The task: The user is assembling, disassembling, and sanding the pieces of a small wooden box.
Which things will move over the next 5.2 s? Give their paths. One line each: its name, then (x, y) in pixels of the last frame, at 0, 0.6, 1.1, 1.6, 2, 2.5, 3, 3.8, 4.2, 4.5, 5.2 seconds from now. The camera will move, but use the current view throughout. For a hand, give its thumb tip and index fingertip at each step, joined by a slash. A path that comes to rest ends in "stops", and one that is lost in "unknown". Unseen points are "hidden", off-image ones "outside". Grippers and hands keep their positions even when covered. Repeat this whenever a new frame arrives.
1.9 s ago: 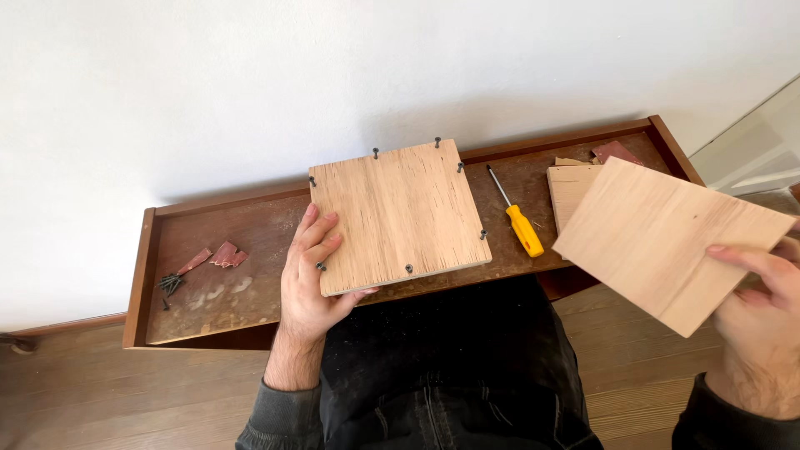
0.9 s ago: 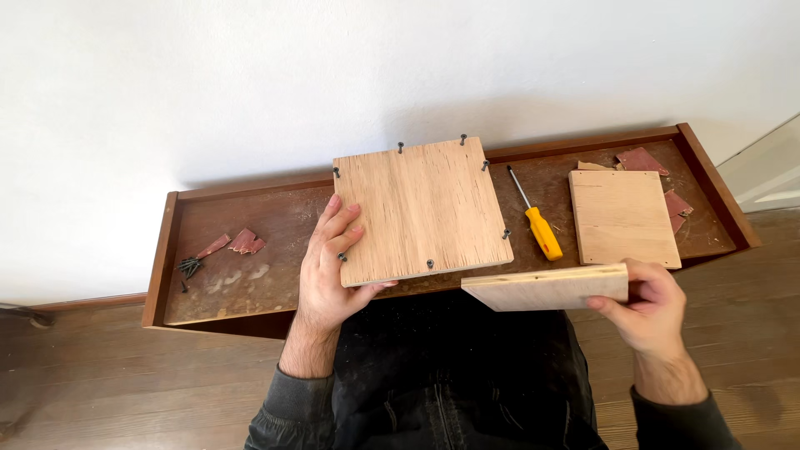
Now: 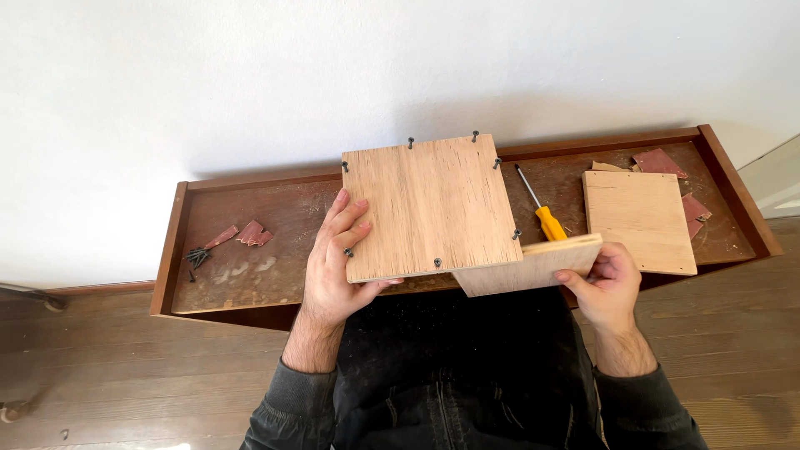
plywood base panel with screws: (429, 207) (428, 207) (427, 206) (428, 206) (430, 206) (431, 207) (431, 206) (430, 206) (431, 205) (431, 204) (443, 169)
plain plywood side panel: (531, 267) (512, 276) (497, 267) (488, 267) (470, 270) (450, 273) (449, 272) (445, 275) (445, 274) (444, 275) (438, 255)
left hand: (407, 279)/(369, 227) (407, 281)/(368, 228) (407, 280)/(367, 227) (407, 279)/(367, 226) (411, 281)/(370, 224) (409, 282)/(369, 224) (408, 280)/(368, 225) (409, 279)/(367, 225) (410, 280)/(368, 225) (402, 278)/(347, 211) (412, 298)/(354, 219)
right hand: (560, 274)/(592, 254) (538, 281)/(562, 266) (512, 272)/(529, 256) (515, 268)/(523, 258) (500, 267)/(510, 256) (475, 266)/(486, 262) (478, 265)/(479, 261) (546, 255)/(492, 222) (490, 251)/(486, 222) (508, 251)/(501, 239) (519, 189)/(517, 175)

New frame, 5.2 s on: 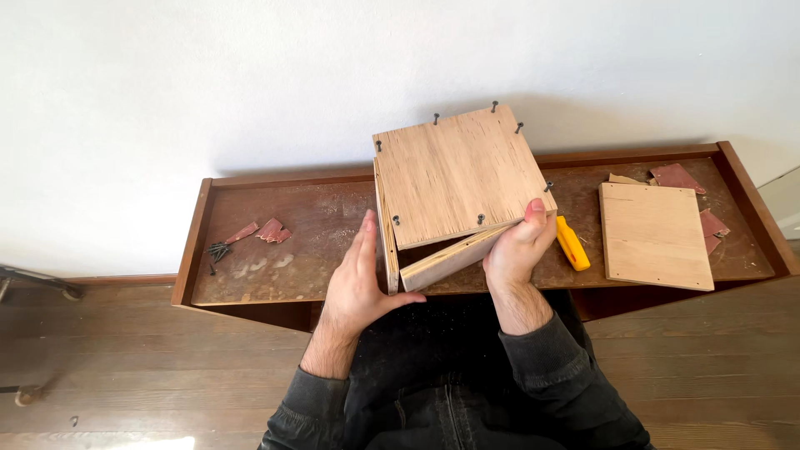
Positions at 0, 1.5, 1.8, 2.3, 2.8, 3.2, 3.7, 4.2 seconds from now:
plywood base panel with screws: (460, 174) (502, 138) (421, 151) (422, 202) (442, 226) (449, 227) (442, 230) (419, 222)
plain plywood side panel: (452, 259) (516, 248) (646, 165) (579, 226) (693, 199) (699, 189) (623, 177) (547, 184)
plywood side panel with drilled holes: (385, 228) (346, 243) (328, 236) stops
left hand: (424, 300)/(371, 220) (344, 235)/(312, 226) (366, 171)/(416, 177) (388, 207)/(397, 214) (399, 224)/(410, 221) (400, 221)/(412, 222) (405, 228)/(387, 244) (439, 247)/(445, 266)
right hand: (535, 197)/(533, 183) (589, 172)/(594, 167) (459, 237)/(510, 221) (418, 285)/(442, 247) (518, 213)/(569, 212) (513, 204)/(568, 221) (496, 212)/(488, 230) (377, 291)/(416, 253)

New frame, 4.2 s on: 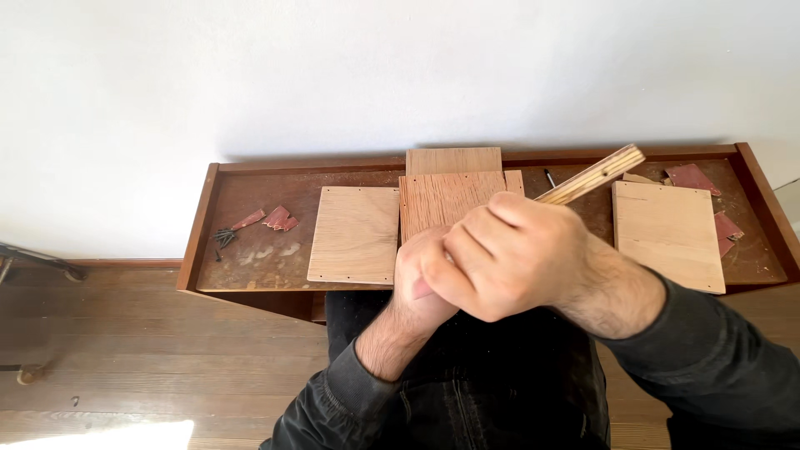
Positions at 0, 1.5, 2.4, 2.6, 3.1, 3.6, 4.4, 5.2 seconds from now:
plywood base panel with screws: (452, 206) (452, 206) (462, 220) (465, 219) (470, 214) (459, 193) (562, 231) (503, 170)
plain plywood side panel: (588, 179) (455, 273) (469, 272) (472, 272) (488, 255) (516, 260) (532, 176) (504, 167)
left hand: (458, 241)/(463, 261) (391, 237)/(400, 198) (420, 247)/(443, 230) (434, 246)/(449, 240) (439, 247)/(446, 237) (421, 244)/(430, 238) (401, 249)/(415, 243) (438, 248)/(423, 242)
right hand: (404, 284)/(443, 246) (481, 268)/(488, 270) (499, 266)/(502, 259) (500, 267)/(505, 260) (530, 251)/(525, 231) (576, 247)/(563, 234) (523, 116)/(515, 107) (485, 118)/(480, 118)

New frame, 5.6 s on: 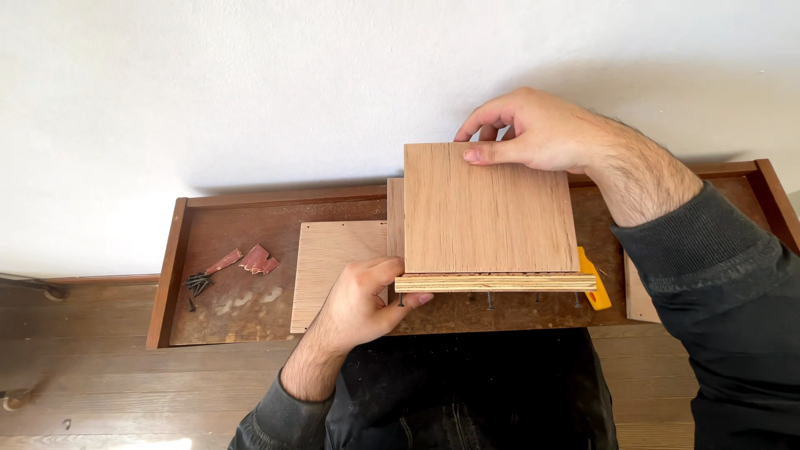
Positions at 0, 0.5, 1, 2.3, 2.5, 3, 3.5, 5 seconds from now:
plywood base panel with screws: (495, 283) (495, 283) (494, 280) (490, 340) (470, 345) (451, 323) (462, 331) (509, 265)
plain plywood side panel: (489, 209) (488, 209) (487, 207) (586, 226) (579, 224) (576, 228) (593, 230) (593, 230)
left hand: (427, 299)/(415, 281) (438, 301)/(428, 238) (439, 293)/(434, 249) (423, 347)/(444, 343) (403, 365)/(423, 352) (386, 355)/(407, 341) (411, 361)/(421, 354) (355, 279)/(276, 269)
right hand: (464, 154)/(458, 142) (462, 153)/(457, 144) (463, 156)/(459, 152) (593, 187)/(604, 176) (584, 185)/(596, 180) (588, 189)/(597, 183) (523, 270)/(523, 254) (561, 254)/(576, 247)

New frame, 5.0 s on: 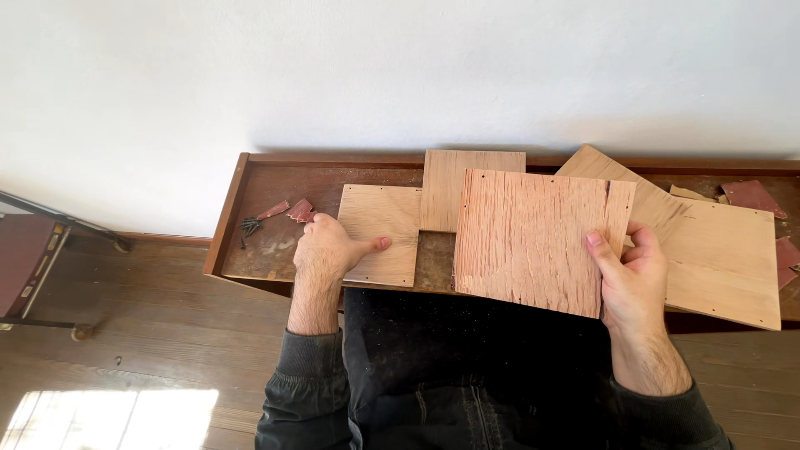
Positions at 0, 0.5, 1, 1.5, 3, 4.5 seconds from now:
plywood base panel with screws: (540, 243) (537, 245) (529, 248) (533, 247) (513, 250) (489, 240)
plywood side panel with drilled holes: (378, 235) (354, 246) (347, 254) (348, 245) (414, 250) (364, 234)
left hand: (391, 242)/(321, 227) (361, 255)/(298, 244) (357, 271)/(292, 277) (333, 264)/(308, 266) (405, 290)/(404, 262) (338, 262)/(348, 237)
right hand: (593, 234)/(610, 230) (588, 236)/(604, 229) (580, 238)/(597, 229) (582, 239)/(598, 229) (564, 236)/(569, 231) (534, 220)/(552, 214)

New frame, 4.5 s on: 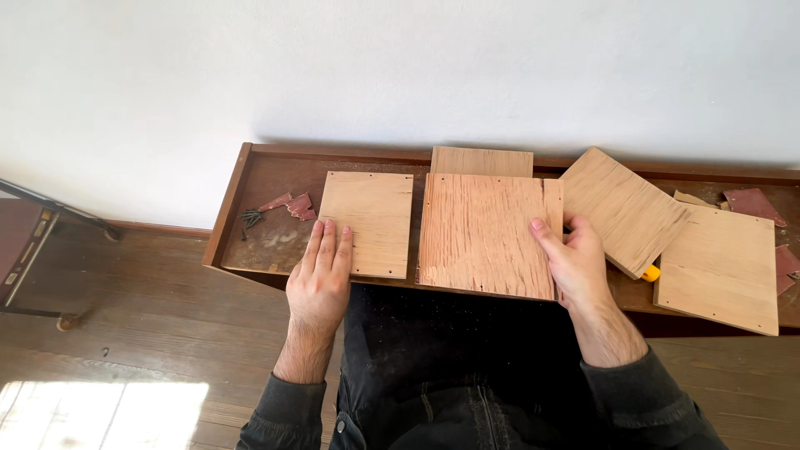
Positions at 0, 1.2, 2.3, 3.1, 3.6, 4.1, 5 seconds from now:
left hand: (338, 253)/(349, 228) (334, 251)/(340, 227) (334, 215)/(335, 196) (346, 221)/(348, 207) stops
right hand: (536, 217)/(552, 213) (517, 217)/(537, 200) (466, 186)/(473, 159) (541, 241)/(544, 233) (535, 243)/(539, 238) stops

